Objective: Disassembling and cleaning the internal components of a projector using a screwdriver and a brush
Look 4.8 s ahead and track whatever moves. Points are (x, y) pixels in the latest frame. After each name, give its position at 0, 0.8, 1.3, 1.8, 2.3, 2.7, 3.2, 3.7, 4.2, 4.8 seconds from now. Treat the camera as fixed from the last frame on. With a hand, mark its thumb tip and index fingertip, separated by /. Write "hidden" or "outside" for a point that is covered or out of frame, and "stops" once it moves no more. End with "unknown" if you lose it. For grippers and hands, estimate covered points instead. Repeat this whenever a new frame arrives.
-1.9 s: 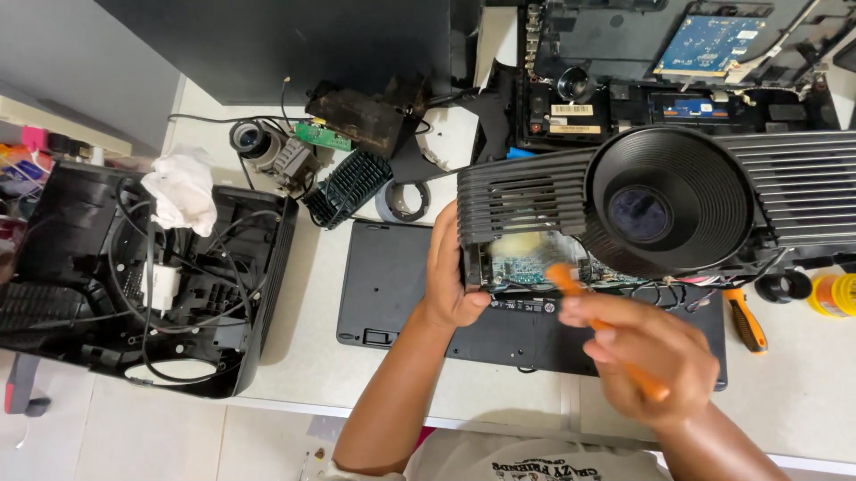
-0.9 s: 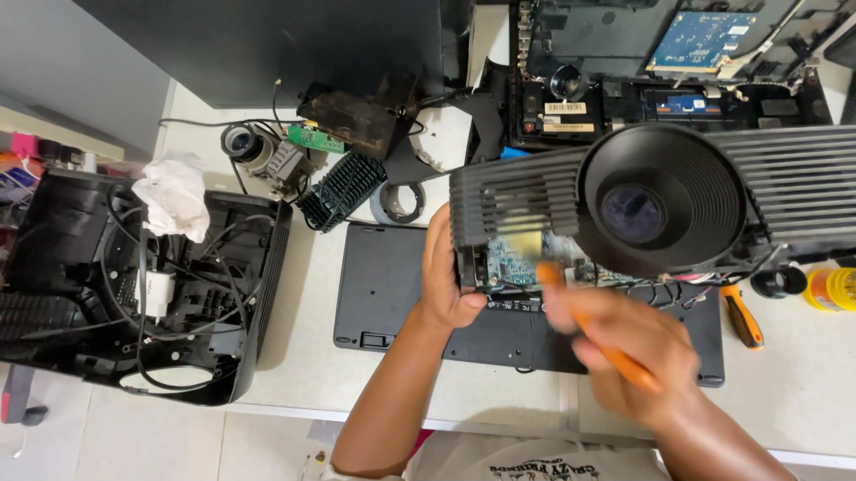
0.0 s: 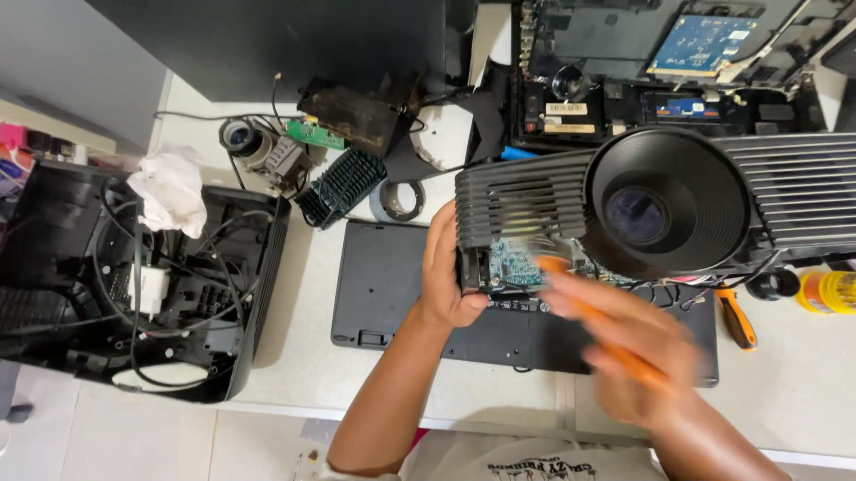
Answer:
orange-handled paintbrush: (586, 307) (623, 371) (615, 350) (623, 330) (616, 362) (614, 336) (658, 357) (579, 324) (624, 363) (611, 346)
left hand: (477, 303)/(479, 211) (478, 303)/(475, 210) (476, 304)/(472, 212) (475, 303)/(454, 221) (473, 306)/(474, 209) (478, 303)/(478, 213) stops
right hand: (608, 370)/(580, 324) (639, 413)/(618, 372) (632, 364)/(635, 348) (625, 365)/(620, 353) (621, 400)/(612, 366) (635, 376)/(601, 345) (667, 375)/(698, 379) (581, 357)/(584, 347) (634, 390)/(639, 377) (613, 357)/(602, 332)

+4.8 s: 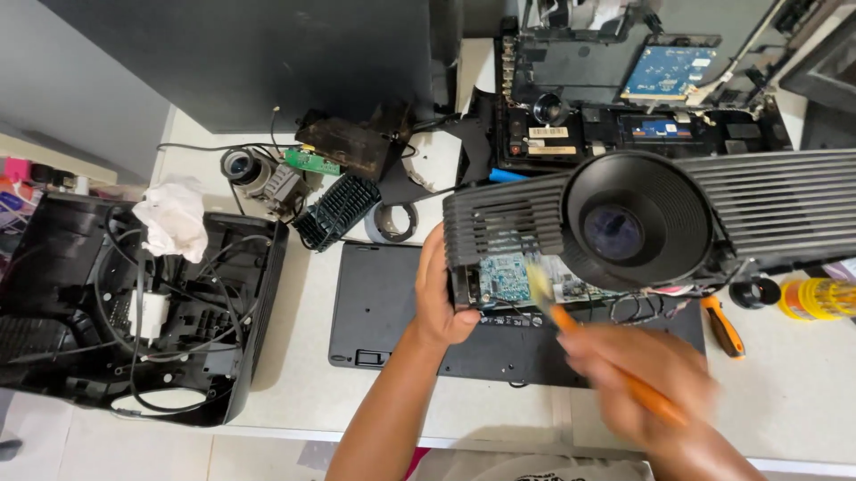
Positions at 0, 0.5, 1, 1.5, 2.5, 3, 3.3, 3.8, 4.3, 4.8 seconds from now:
orange-handled paintbrush: (597, 350) (585, 327) (571, 352) (580, 352) (563, 311) (614, 341) (567, 312) (609, 350) (556, 315) (552, 321)
left hand: (469, 315)/(469, 231) (469, 315)/(468, 228) (470, 316)/(459, 227) (469, 315)/(461, 227) (467, 312)/(446, 233) (468, 310)/(446, 232) (469, 314)/(451, 230) (471, 313)/(446, 238) (469, 317)/(463, 228) (469, 316)/(465, 229)
right hand: (599, 361)/(588, 337) (572, 354)/(575, 341) (593, 382)/(592, 368) (596, 400)/(595, 391) (572, 352)/(568, 332) (630, 362)/(628, 346) (571, 326)/(575, 321) (623, 354)/(624, 341) (555, 368)/(551, 344) (568, 378)/(554, 351)

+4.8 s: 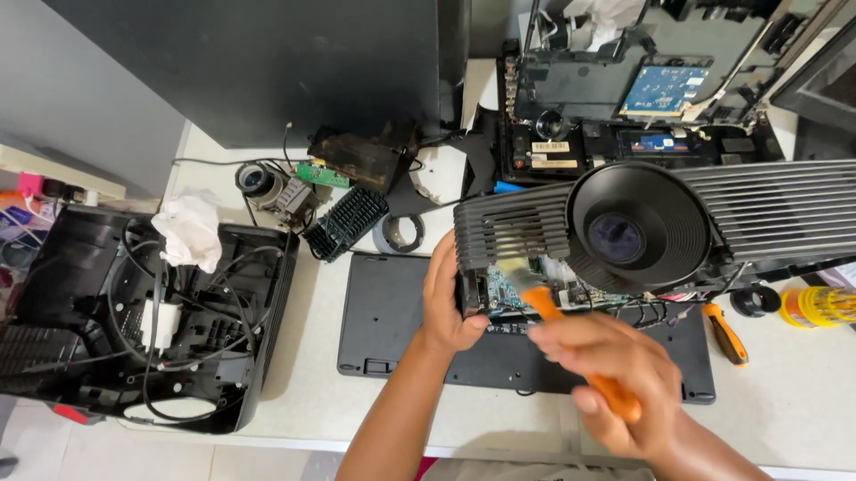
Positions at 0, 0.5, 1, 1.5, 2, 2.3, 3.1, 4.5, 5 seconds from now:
orange-handled paintbrush: (562, 326) (571, 333) (576, 323) (590, 341) (585, 331) (589, 321) (607, 329) (594, 347) (626, 369)
right hand: (579, 381)/(564, 356) (577, 378)/(593, 350) (608, 354)/(623, 341) (627, 385)/(639, 359) (610, 378)/(628, 351) (613, 362)/(635, 340) (644, 369)/(666, 353) (639, 395)/(659, 368) (667, 400)/(638, 374)

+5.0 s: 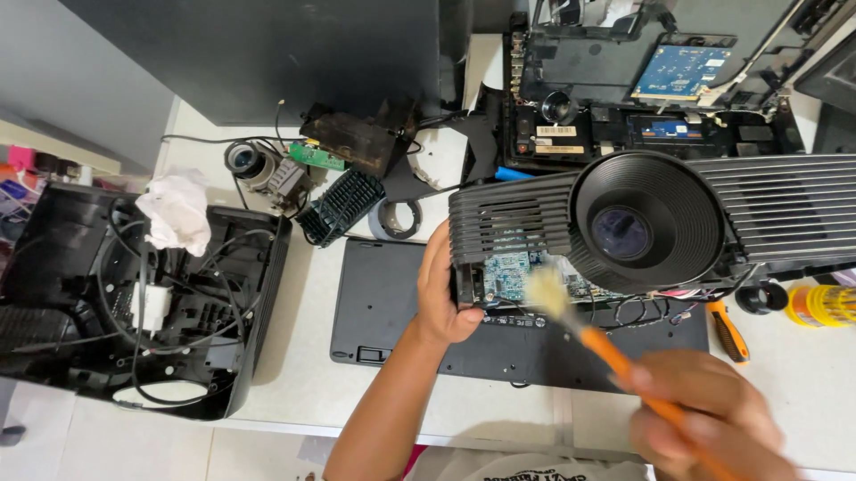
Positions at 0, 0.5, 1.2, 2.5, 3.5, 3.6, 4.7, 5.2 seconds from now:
orange-handled paintbrush: (623, 371) (572, 314) (574, 338) (539, 321) (642, 366) (691, 374) (703, 380) (755, 384)
left hand: (474, 317)/(471, 229) (474, 319)/(475, 232) (474, 320)/(475, 234) (476, 319)/(474, 232) (476, 318)/(474, 232) (475, 318)/(473, 232) (470, 311)/(455, 240) (471, 308)/(456, 237)
right hand: (664, 406)/(635, 378) (568, 349)/(579, 330) (580, 360)/(578, 358) (508, 374)/(491, 376) (636, 420)/(641, 394) (674, 407)/(683, 403) (724, 446)/(733, 419) (790, 402)/(836, 418)

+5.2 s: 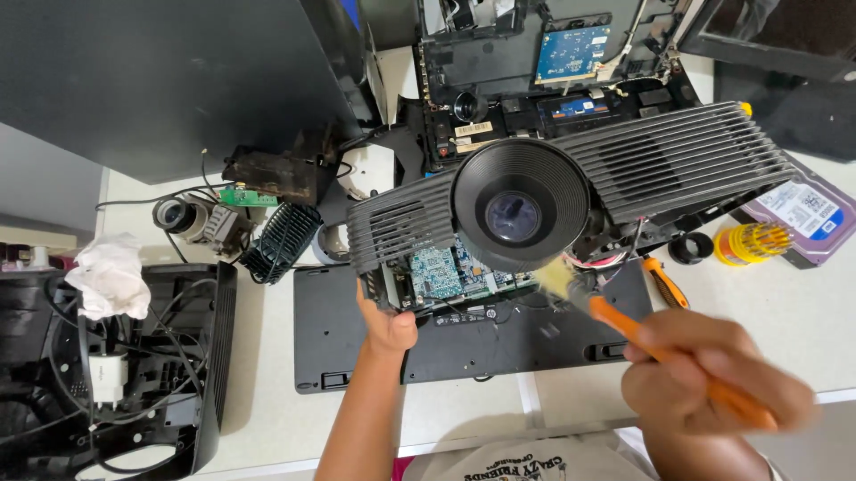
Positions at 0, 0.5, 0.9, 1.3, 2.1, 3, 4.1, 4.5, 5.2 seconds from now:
orange-handled paintbrush: (645, 339) (616, 308) (614, 298) (587, 306) (602, 302) (584, 319) (594, 325) (704, 229) (528, 273)
right hand: (674, 350)/(710, 357) (623, 345)/(630, 336) (631, 316)/(641, 308) (610, 323)/(625, 308) (616, 304)/(623, 293) (620, 341)/(626, 320) (646, 359)/(641, 333) (749, 242)/(769, 255) (530, 299)/(522, 251)

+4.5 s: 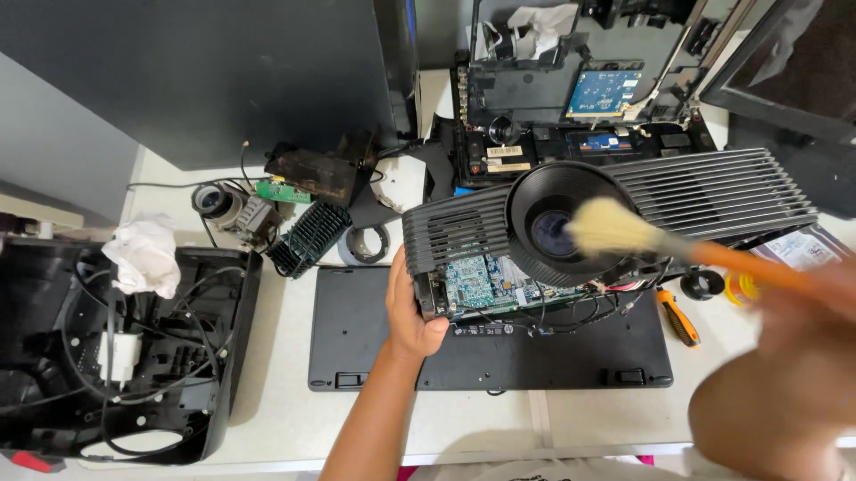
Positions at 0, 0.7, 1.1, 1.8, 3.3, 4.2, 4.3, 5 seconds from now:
orange-handled paintbrush: (736, 263) (634, 269) (647, 240) (813, 395) (721, 282) (787, 376) (847, 367) (663, 372)
left hand: (439, 324)/(428, 245) (446, 326)/(432, 248) (445, 329)/(434, 249) (443, 325)/(420, 253) (446, 313)/(431, 247) (446, 316)/(412, 253) (442, 318)/(413, 259) (451, 309)/(434, 238)
right hand: (780, 278)/(798, 292) (637, 292)/(627, 249) (664, 225)/(659, 192) outside (710, 298)/(729, 295) outside outside/(851, 401) (702, 411)/(681, 415)

